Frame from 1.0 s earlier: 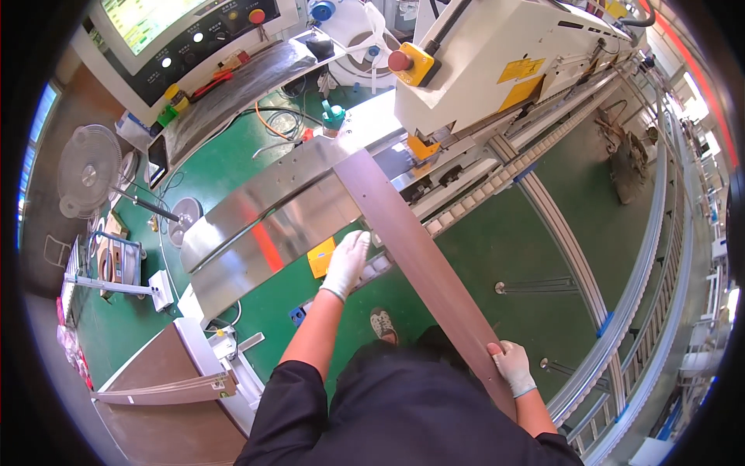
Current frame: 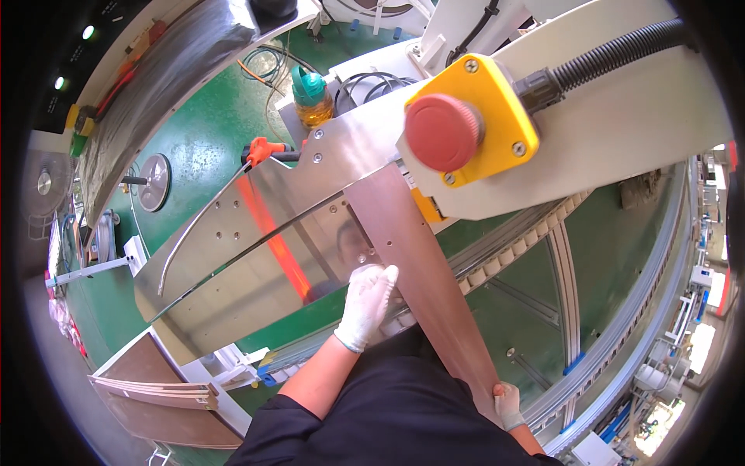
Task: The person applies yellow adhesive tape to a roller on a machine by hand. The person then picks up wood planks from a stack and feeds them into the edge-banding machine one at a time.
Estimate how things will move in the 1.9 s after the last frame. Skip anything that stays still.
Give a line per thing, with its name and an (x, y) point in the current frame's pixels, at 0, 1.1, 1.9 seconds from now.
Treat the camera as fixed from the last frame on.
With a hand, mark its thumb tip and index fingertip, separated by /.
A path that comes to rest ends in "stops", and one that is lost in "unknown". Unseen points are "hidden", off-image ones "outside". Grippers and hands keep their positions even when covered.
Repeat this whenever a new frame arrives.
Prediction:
long narrow brown wood plank: (440, 303) (566, 281) (626, 234)
left hand: (393, 270)/(386, 288) (504, 181)/(496, 191) (222, 356)/(204, 345)
right hand: (494, 385)/(495, 393) (579, 279)/(585, 271) (478, 319)/(478, 311)

